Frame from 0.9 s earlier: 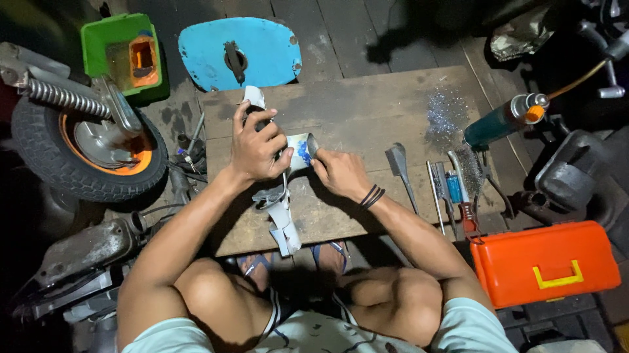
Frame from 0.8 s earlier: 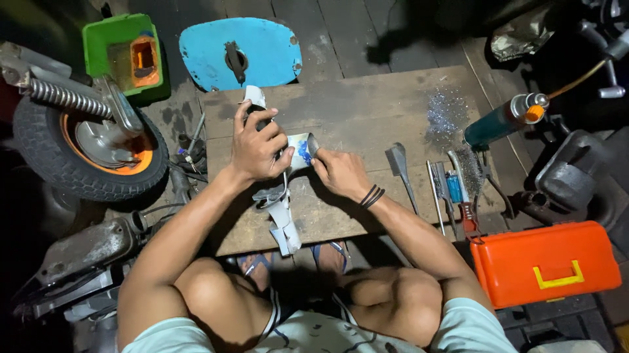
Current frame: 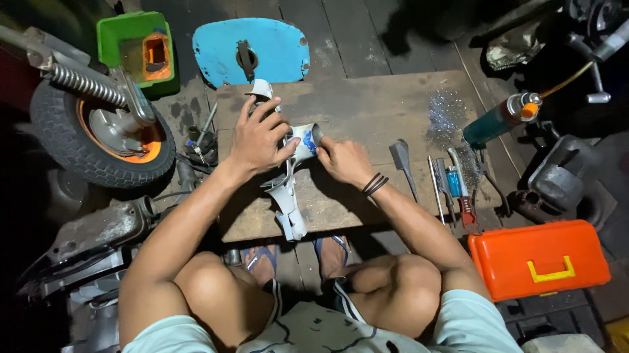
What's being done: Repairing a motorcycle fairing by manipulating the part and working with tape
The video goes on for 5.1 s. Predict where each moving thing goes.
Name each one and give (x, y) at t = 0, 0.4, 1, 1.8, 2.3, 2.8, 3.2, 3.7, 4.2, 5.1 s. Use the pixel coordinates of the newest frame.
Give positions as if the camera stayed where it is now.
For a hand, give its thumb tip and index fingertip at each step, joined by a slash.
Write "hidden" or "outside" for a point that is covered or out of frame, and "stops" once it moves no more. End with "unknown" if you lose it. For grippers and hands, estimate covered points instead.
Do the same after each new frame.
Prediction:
white motorcycle fairing with blue patch: (285, 167) (280, 165) (272, 170) (283, 171) (289, 163) (285, 167) (282, 167) stops
small dark cylindrical tool: hidden hidden (386, 105) (422, 149) (396, 163) (396, 163) (396, 163) (326, 94) (406, 147) (420, 150)
left hand: (298, 138)/(285, 133) (292, 177)/(287, 129) (279, 174)/(276, 129) (304, 163)/(294, 127) (313, 153)/(288, 131) (309, 155)/(287, 132) (302, 157)/(280, 136) (297, 159)/(276, 140) (300, 159)/(277, 140) (263, 165)/(278, 152)
right hand: (318, 151)/(326, 152) (312, 153)/(319, 151) (399, 81)/(408, 61) (420, 152)/(435, 151) (450, 165)/(454, 170) (445, 168)/(445, 170) (435, 149)/(434, 156) (336, 93)/(333, 87) (407, 157)/(411, 145) (442, 179)/(451, 169)

